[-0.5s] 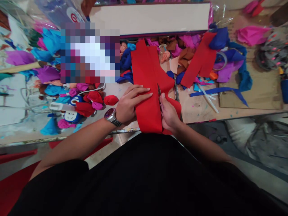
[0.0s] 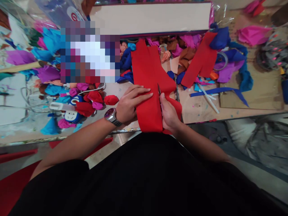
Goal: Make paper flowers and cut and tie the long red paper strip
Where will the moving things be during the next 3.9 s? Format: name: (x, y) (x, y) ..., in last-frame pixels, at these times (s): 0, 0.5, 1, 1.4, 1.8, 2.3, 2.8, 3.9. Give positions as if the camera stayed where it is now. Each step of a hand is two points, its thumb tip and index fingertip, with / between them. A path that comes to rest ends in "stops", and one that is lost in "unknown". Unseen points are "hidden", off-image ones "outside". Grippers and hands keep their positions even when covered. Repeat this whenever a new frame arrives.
right hand: (161, 91)/(150, 91) (161, 92)/(150, 92) (161, 92)/(150, 94) (162, 92)/(155, 103) (161, 93)/(151, 96) (163, 88)/(151, 95) (162, 88)/(150, 90) (161, 89)/(157, 102)

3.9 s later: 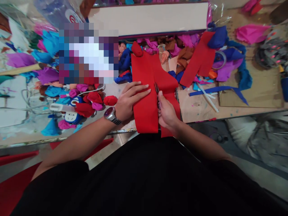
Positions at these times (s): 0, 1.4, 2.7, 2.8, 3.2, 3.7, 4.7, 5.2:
left hand: (143, 101)/(151, 91) (146, 103)/(153, 94) (147, 107)/(155, 97) (146, 106)/(154, 96) (143, 98)/(149, 89) (143, 99)/(150, 90) stops
right hand: (159, 88)/(156, 102) (159, 86)/(155, 99) (159, 83)/(154, 95) (159, 83)/(155, 96) (158, 88)/(157, 101) (158, 85)/(148, 90) (158, 84)/(148, 85) (159, 83)/(147, 85)

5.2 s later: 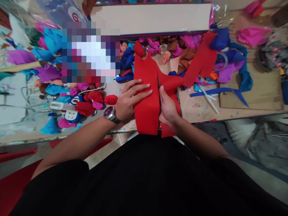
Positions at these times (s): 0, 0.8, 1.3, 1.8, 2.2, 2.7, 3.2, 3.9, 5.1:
left hand: (146, 100)/(152, 92) (147, 103)/(155, 93) (143, 94)/(152, 84) (143, 97)/(151, 87) (142, 97)/(148, 88) (141, 92)/(149, 85) (143, 94)/(148, 87) (140, 95)/(149, 86) (141, 99)/(147, 90)
right hand: (161, 84)/(149, 85) (161, 81)/(151, 84) (160, 87)/(152, 96) (158, 84)/(147, 85) (158, 83)/(148, 85) (161, 83)/(151, 89) (158, 76)/(148, 86) (159, 75)/(156, 90) (156, 78)/(144, 84)

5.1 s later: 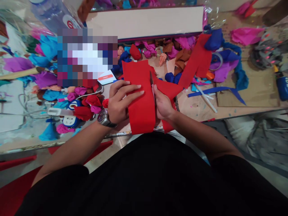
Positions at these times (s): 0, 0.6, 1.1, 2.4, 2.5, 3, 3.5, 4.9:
long red crepe paper strip: (141, 98) (137, 98) (135, 100) (134, 102) (133, 102) stops
pink-handled scissors: (153, 86) (148, 89) (147, 92) (148, 98) (148, 98) (146, 100) (148, 102) (145, 106)
left hand: (138, 102)/(144, 92) (131, 91)/(137, 82) (131, 92)/(136, 84) (128, 85)/(128, 80) (127, 87)/(127, 81) (127, 89)/(126, 83) (126, 87)/(127, 80) (128, 87)/(128, 84)
right hand: (153, 80)/(141, 86) (147, 86)/(142, 88) (144, 87)/(143, 92) (145, 86)/(144, 98) (145, 88)/(145, 99) (148, 93)/(142, 103) (148, 98)/(144, 106) (142, 106)/(139, 106)

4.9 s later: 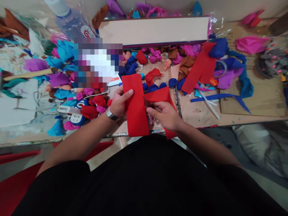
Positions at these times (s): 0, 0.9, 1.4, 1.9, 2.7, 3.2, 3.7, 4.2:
left hand: (133, 90)/(133, 87) (131, 87)/(128, 84) (136, 89)/(128, 79) (137, 91)/(135, 86) (141, 96)/(136, 87) stops
right hand: (145, 109)/(142, 108) (150, 102)/(147, 104) (148, 104)/(146, 104) (147, 102)/(145, 105) (146, 103)/(146, 105) (146, 102)/(145, 103) (145, 102)/(146, 104) (145, 102)/(148, 106)

